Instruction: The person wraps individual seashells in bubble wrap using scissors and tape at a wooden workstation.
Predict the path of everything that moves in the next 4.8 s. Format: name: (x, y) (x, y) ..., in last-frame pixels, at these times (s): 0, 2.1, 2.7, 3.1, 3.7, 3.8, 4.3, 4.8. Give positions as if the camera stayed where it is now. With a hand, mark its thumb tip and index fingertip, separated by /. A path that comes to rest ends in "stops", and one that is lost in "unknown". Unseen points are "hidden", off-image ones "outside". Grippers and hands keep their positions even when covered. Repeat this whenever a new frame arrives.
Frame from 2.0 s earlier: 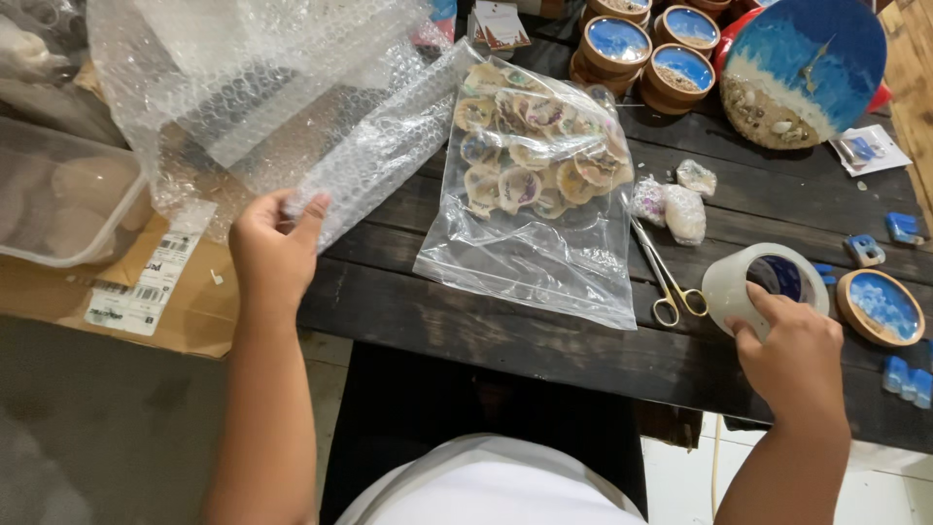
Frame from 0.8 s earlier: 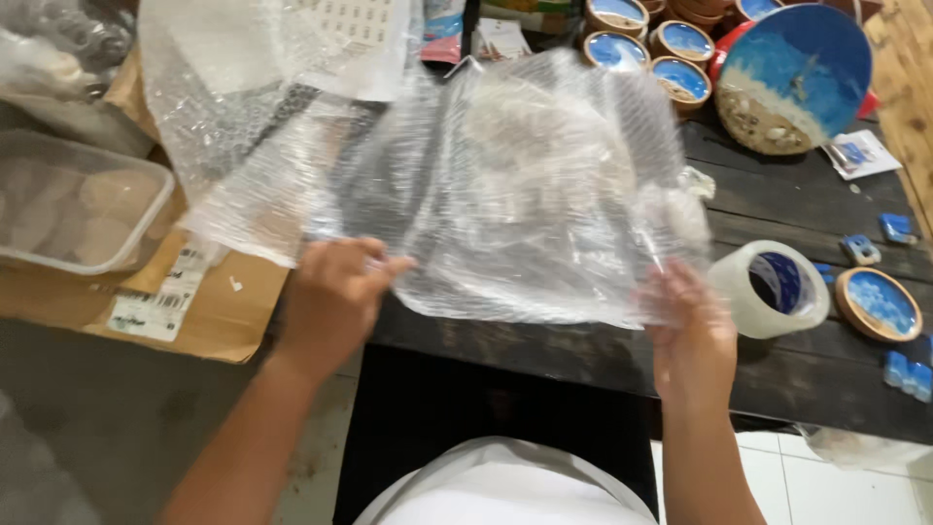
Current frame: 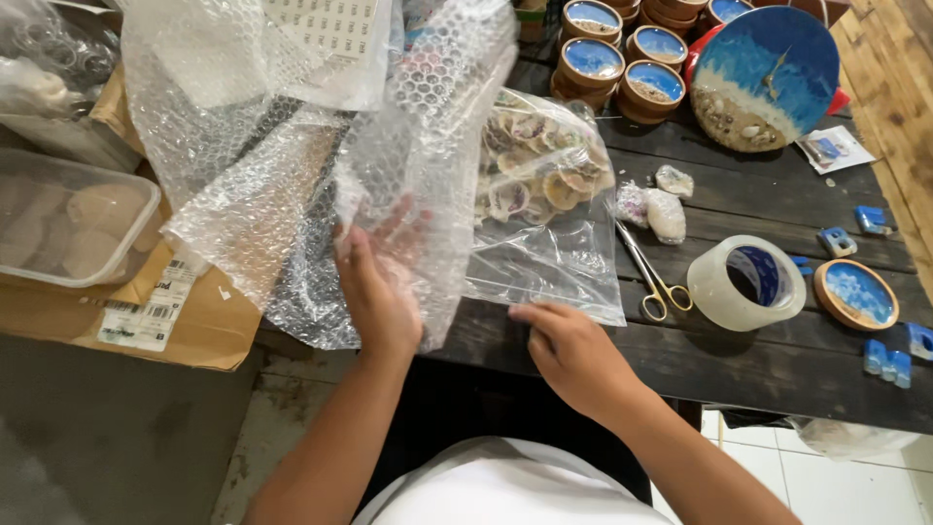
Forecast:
large bubble wrap sheet: (372, 197) (310, 220) (343, 209) (395, 221) (407, 221) (405, 221) (415, 218) (415, 218)
scallop shell with purple decoration: hidden hidden (572, 327) (666, 293) (594, 289) (595, 292) (580, 280) (584, 283)
left hand: (352, 237)/(369, 216) (320, 275)/(266, 241) (483, 250)/(496, 209) (582, 353)/(612, 304) (564, 308)/(552, 272) (565, 311)/(559, 269) (561, 304)/(563, 250) (559, 354)/(552, 331)
right hand: (535, 335)/(512, 313) (524, 239)/(514, 226) (598, 348)/(594, 335) (674, 329)/(674, 319) (611, 315)/(601, 302) (610, 319)/(601, 307) (596, 299)/(593, 290) (601, 301)/(598, 291)

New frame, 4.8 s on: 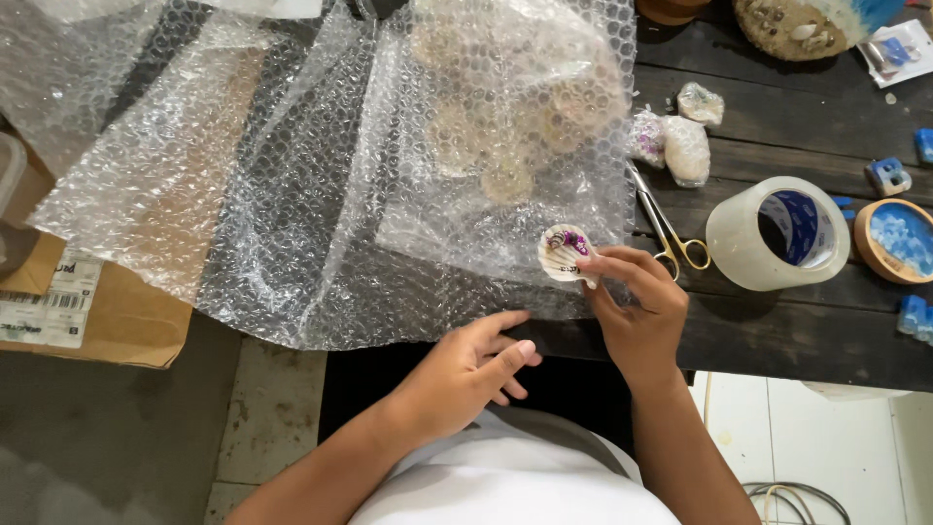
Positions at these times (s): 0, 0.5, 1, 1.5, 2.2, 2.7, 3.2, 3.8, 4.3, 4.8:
large bubble wrap sheet: (343, 175) (343, 175) (340, 185) (345, 188) (344, 188) (340, 187) (343, 187) (339, 187) (329, 188) (340, 192)
scallop shell with purple decoration: (566, 252) (576, 248) (533, 291) (566, 294) (559, 291) (542, 295) stops
gold-handled scissors: (656, 214) (656, 214) (656, 214) (656, 214) (656, 214) (656, 214) (659, 281) (699, 350) (720, 377) (464, 447)
left hand: (529, 344)/(529, 311) (491, 343)/(497, 326) (464, 324)/(467, 300) (470, 323)/(472, 308) (454, 313)/(471, 288) (447, 314)/(471, 285) (429, 317)/(451, 289) (368, 301)/(397, 301) (394, 320)/(415, 324) (394, 303)/(405, 313)
right hand: (589, 274)/(583, 263) (596, 269)/(594, 259) (560, 307)/(553, 303) (591, 292)/(588, 259) (584, 277)/(560, 247) (603, 273)/(592, 253) (679, 356)/(707, 344) (702, 412)/(715, 399) (798, 438)/(726, 415) (589, 513)/(540, 524)

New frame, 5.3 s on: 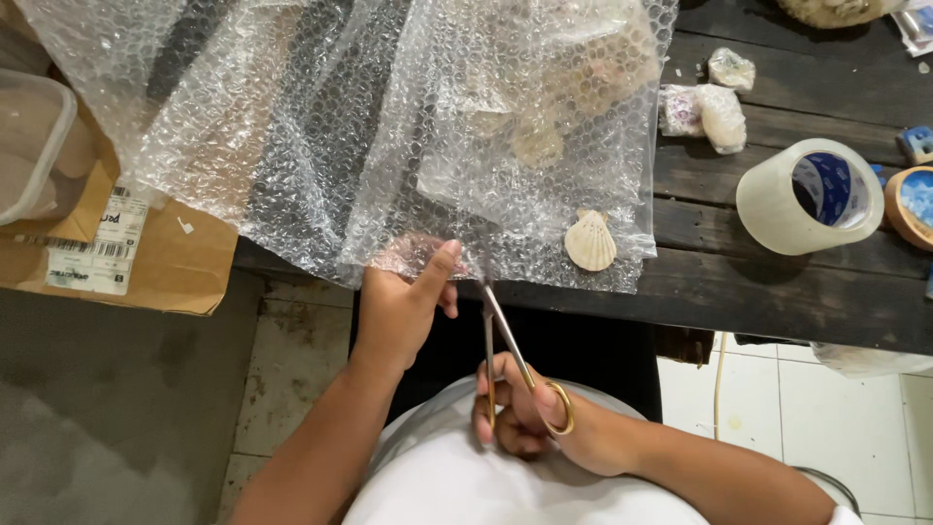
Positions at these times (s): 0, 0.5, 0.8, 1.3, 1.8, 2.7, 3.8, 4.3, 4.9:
gold-handled scissors: (496, 328) (496, 316) (502, 317) (492, 306) (501, 303) (508, 296) (490, 285) (484, 294) (499, 293)
left hand: (456, 248)/(459, 266) (456, 245)/(463, 260) (451, 244)/(461, 255) (449, 244)/(461, 252) (449, 244)/(458, 254) (474, 245)/(473, 260) (456, 240)/(453, 263) (439, 231)/(440, 250) (423, 224)/(422, 242)
right hand: (547, 384)/(486, 402) (534, 387)/(483, 391) (535, 402)/(481, 397) (504, 377)/(486, 382) (536, 374)/(486, 387) (530, 360)/(489, 377) (522, 336)/(471, 364) (518, 348)/(474, 373) (532, 350)/(487, 373)

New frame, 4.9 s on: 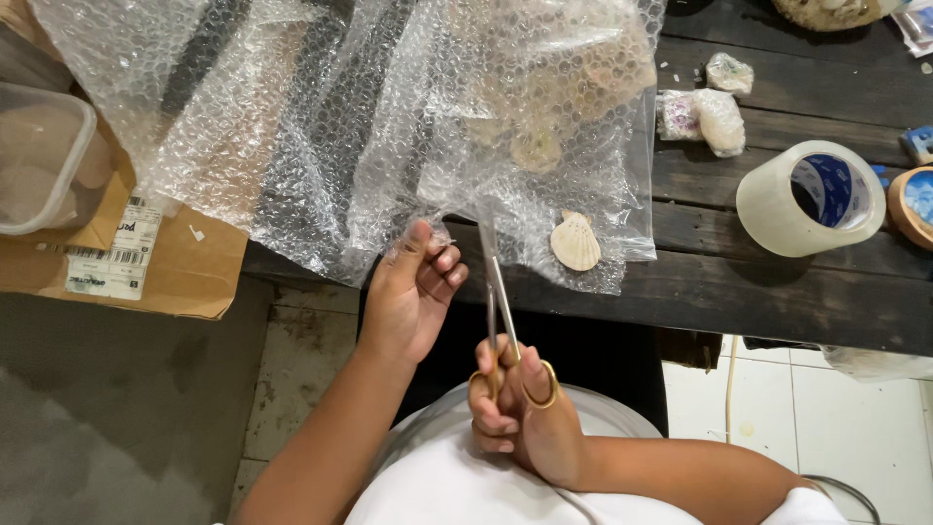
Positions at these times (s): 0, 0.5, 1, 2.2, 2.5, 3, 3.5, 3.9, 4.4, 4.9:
large bubble wrap sheet: (386, 131) (387, 132) (385, 129) (389, 135) (385, 134) (397, 136) (398, 145) (392, 154) stops
scallop shell with purple decoration: (574, 242) (574, 242) (574, 242) (574, 242) (556, 261) (540, 263) (500, 313) (497, 320) (500, 321) (506, 322)
gold-handled scissors: (496, 292) (482, 285) (472, 302) (703, 325) (652, 208) (653, 212) (704, 335) (647, 317) (625, 310) (598, 301)
left hand: (424, 228)/(423, 245) (438, 244)/(435, 255) (411, 234)/(417, 234) (434, 281)/(459, 261) (511, 297)/(505, 256) (549, 290)/(505, 236) (485, 317)/(463, 276) (487, 323)/(488, 278) (490, 322)/(497, 289) (497, 327)/(502, 291)
right hand: (531, 348)/(488, 372) (506, 332)/(468, 357) (547, 373)/(493, 394) (781, 393)/(681, 390) (664, 302)/(611, 256) (689, 337)/(599, 278) (818, 373)/(778, 384) (727, 343)/(727, 357) (713, 338)/(708, 350) (688, 320)/(669, 348)

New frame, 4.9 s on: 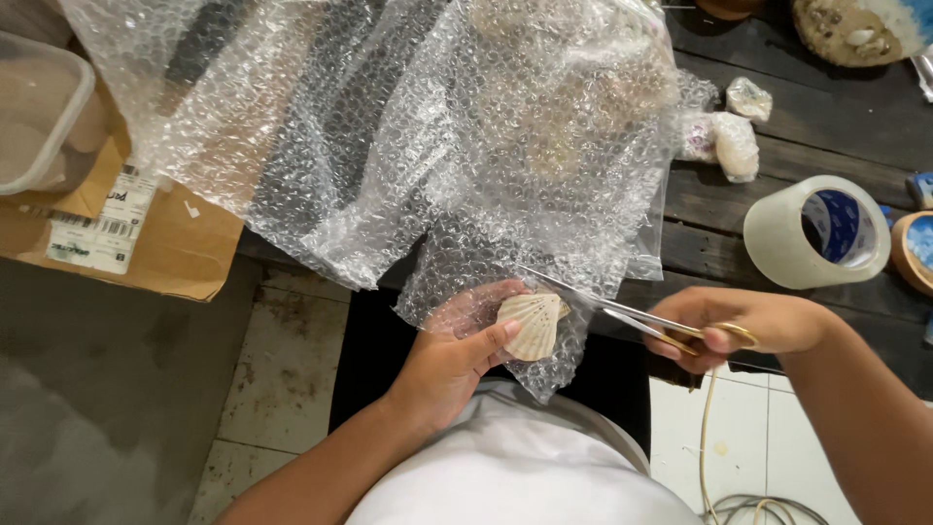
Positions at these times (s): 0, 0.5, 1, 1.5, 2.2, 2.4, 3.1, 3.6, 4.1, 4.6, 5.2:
scallop shell with purple decoration: (529, 325) (528, 319) (534, 326) (543, 333) (578, 437) (614, 287) (606, 214) (614, 220) (611, 228) (600, 226) (602, 231)
gold-handled scissors: (620, 309) (594, 296) (587, 291) (564, 274) (665, 289) (680, 243) (665, 207) stops
small piece of bubble wrap: hidden hidden hidden hidden (548, 373) (542, 264) (576, 207) (579, 210) (577, 220) (569, 221) (570, 224)
left hand: (514, 328)/(518, 291) (511, 319)/(519, 286) (515, 325)/(526, 289) (526, 331)/(537, 297) (544, 423)/(582, 378) (551, 298)/(574, 245) (588, 222)/(573, 182) (578, 223)/(578, 186) (596, 233)/(580, 186) (577, 231)/(561, 189) (583, 235)/(570, 195)
right hand: (718, 338)/(683, 360) (694, 327)/(656, 346) (689, 322)/(646, 334) (653, 311)/(624, 321) (706, 346)/(696, 338) (712, 312)/(705, 290) (683, 229)/(686, 229) (625, 236)/(635, 227) (640, 234)/(655, 212) (618, 243)/(624, 224) (616, 241)/(636, 221)

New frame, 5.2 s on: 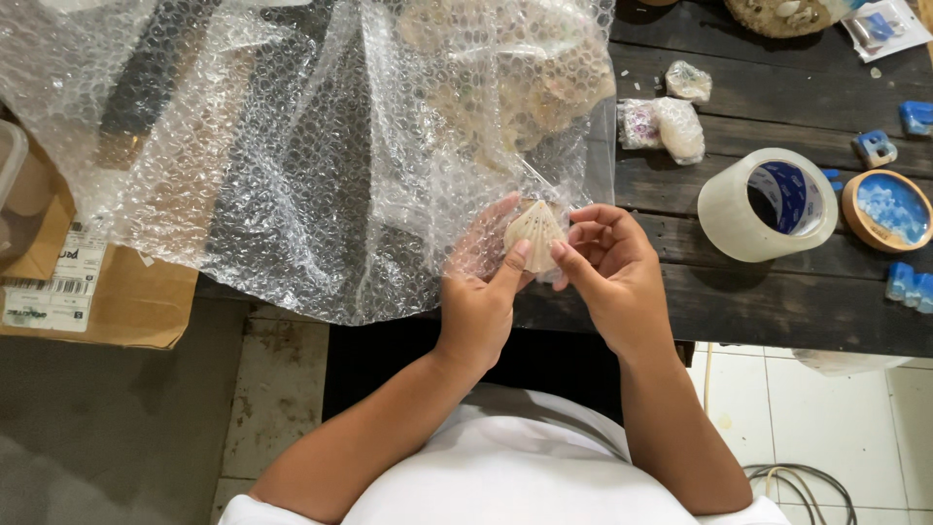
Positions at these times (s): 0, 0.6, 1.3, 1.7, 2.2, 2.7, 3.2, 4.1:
scallop shell with purple decoration: (534, 238) (546, 241) (558, 237) (549, 233) (535, 230) (531, 234) (537, 232) (551, 237)
left hand: (526, 240)/(510, 202) (516, 249)/(525, 214) (524, 245)/(517, 203) (545, 254)/(514, 208) (519, 243)/(499, 210) (522, 245)/(502, 214) (522, 246)/(504, 215) (536, 240)/(542, 224)
right hand: (558, 242)/(576, 219) (534, 262)/(567, 221) (592, 235)/(589, 218) (581, 235)/(591, 237) (568, 241)/(578, 225) (565, 234)/(566, 225) (541, 236)/(568, 208) (563, 232)/(562, 203)

